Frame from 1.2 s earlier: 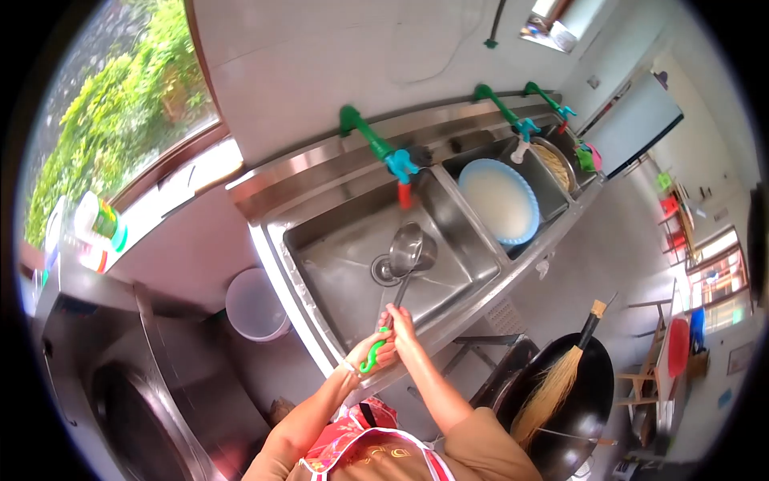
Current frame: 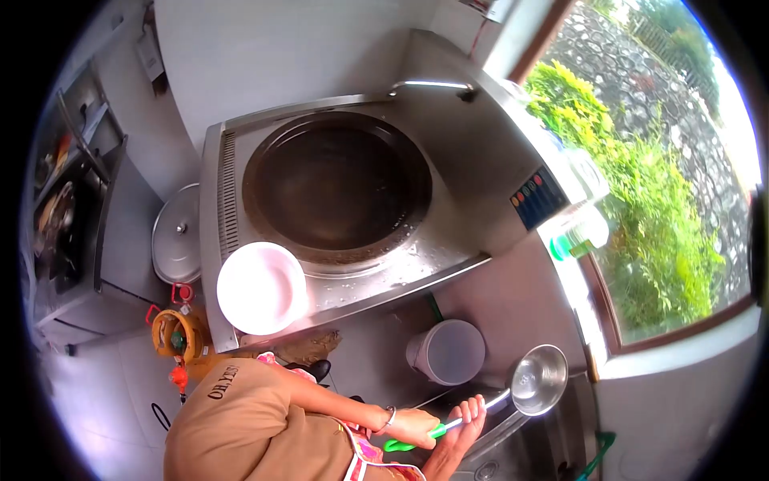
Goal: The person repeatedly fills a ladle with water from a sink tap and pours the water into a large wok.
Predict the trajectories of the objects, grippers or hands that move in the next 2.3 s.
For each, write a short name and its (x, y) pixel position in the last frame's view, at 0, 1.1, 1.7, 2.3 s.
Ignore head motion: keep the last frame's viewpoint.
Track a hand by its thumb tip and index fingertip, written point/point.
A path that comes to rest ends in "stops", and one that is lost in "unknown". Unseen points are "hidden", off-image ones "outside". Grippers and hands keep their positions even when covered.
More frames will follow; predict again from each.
steel ladle with green handle: (519, 388) (355, 196) (339, 214) (249, 222)
left hand: (430, 444)/(425, 435) (321, 327)/(313, 332) (312, 344)/(302, 345) (275, 374)/(270, 372)
right hand: (484, 403)/(481, 400) (368, 247)/(374, 253) (378, 263)/(385, 257) (295, 252)/(300, 244)

